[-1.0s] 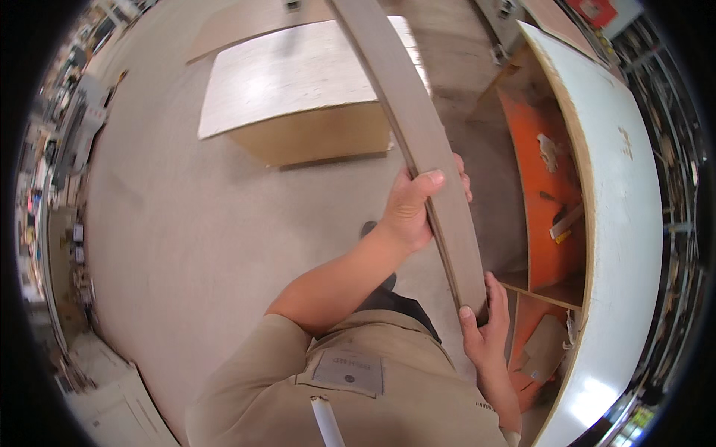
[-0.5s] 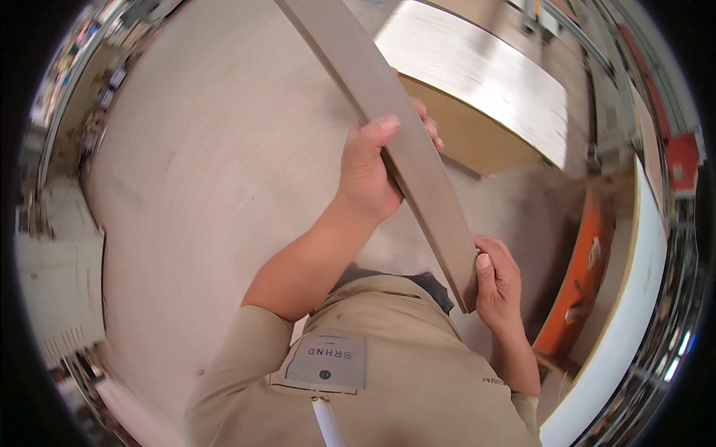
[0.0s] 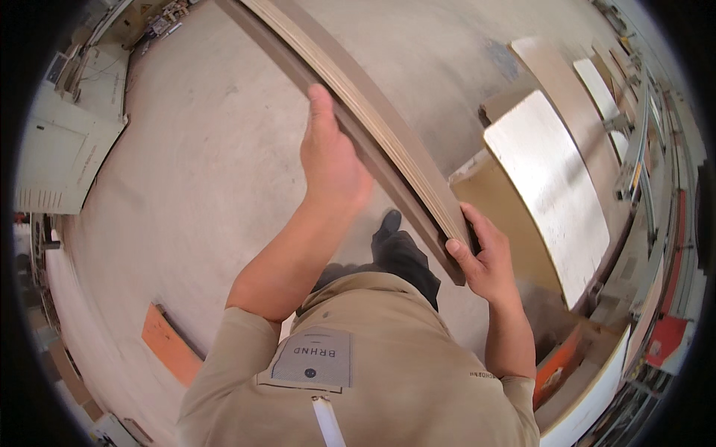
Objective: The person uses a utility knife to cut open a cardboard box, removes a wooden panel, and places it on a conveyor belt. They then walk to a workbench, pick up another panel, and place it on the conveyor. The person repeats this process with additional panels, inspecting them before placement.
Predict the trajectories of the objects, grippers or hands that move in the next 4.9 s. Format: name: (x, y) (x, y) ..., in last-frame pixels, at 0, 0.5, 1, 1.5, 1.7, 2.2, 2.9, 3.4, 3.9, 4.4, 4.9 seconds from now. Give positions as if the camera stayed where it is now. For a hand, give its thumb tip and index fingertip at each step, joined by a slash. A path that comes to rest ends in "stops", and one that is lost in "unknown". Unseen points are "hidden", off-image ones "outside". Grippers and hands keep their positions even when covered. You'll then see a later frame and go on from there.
narrow brown wooden panel with label: (341, 125) (345, 8) outside outside outside outside outside outside outside outside outside
narrow brown wooden panel with label: (369, 110) outside outside outside outside outside outside outside outside outside outside
left hand: (308, 89)/(349, 84) outside outside outside outside outside outside outside outside outside outside
right hand: (448, 243)/(459, 208) (505, 101)/(481, 85) (464, 6)/(464, 10) outside outside outside outside outside outside outside outside

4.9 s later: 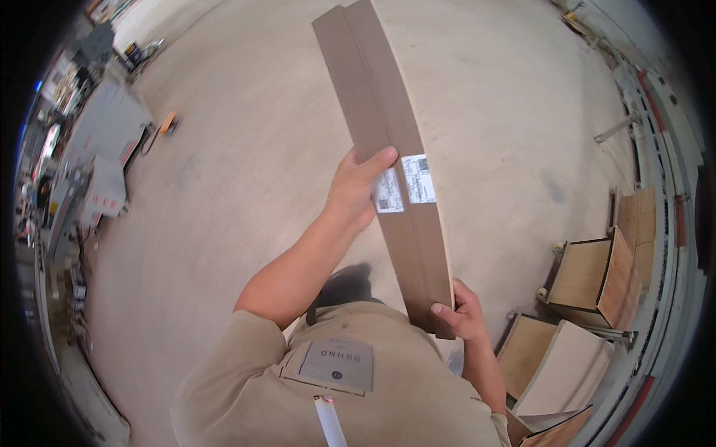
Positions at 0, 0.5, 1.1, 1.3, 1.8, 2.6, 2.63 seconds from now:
narrow brown wooden panel with label: (380, 170) (500, 75) (514, 26) (520, 18) (534, 13) (529, 19) (530, 19)
narrow brown wooden panel with label: (414, 164) (500, 88) (523, 26) (527, 19) (539, 13) (536, 19) (536, 20)
left hand: (392, 145)/(391, 138) (510, 65)/(501, 65) (520, 18)/(512, 20) (525, 12)/(518, 13) (539, 9)/(534, 10) (536, 14)/(534, 16) (536, 14)/(535, 16)
right hand: (432, 311)/(431, 283) (523, 172)/(516, 160) (534, 68)/(545, 57) (538, 57)/(548, 43) (554, 45)/(558, 32) (543, 52)/(552, 40) (543, 51)/(551, 40)

